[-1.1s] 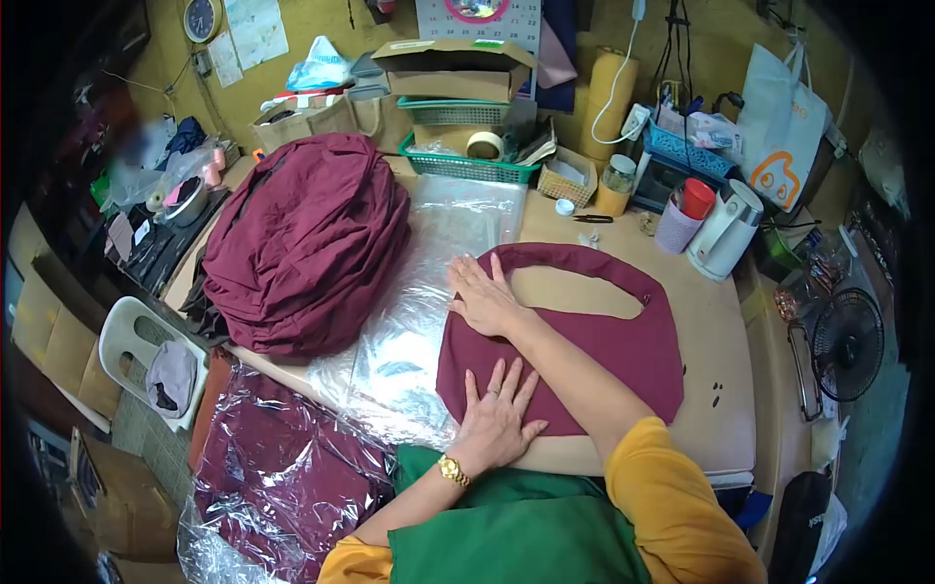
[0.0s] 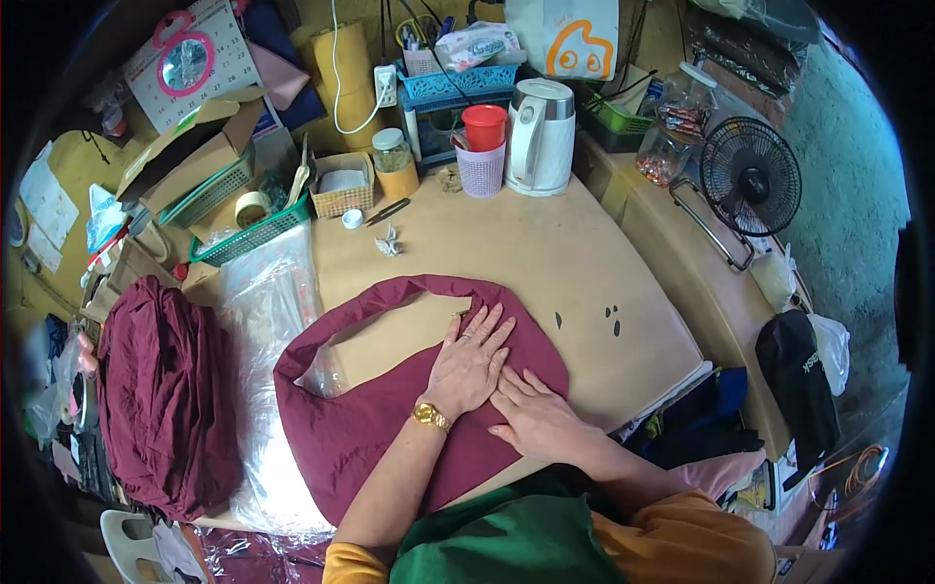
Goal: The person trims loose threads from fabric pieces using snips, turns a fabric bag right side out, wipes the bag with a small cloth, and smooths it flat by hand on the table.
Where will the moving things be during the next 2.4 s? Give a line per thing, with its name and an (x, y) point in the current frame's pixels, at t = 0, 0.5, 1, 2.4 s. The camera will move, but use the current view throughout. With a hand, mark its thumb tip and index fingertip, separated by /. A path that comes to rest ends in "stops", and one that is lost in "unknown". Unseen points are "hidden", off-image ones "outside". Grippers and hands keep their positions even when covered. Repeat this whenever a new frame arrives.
left hand: (503, 355)/(508, 320) (502, 330)/(508, 300) (332, 456)/(299, 419) (378, 514)/(358, 478)
right hand: (495, 427)/(492, 383) (498, 382)/(516, 326) (484, 399)/(487, 343) (434, 447)/(413, 401)

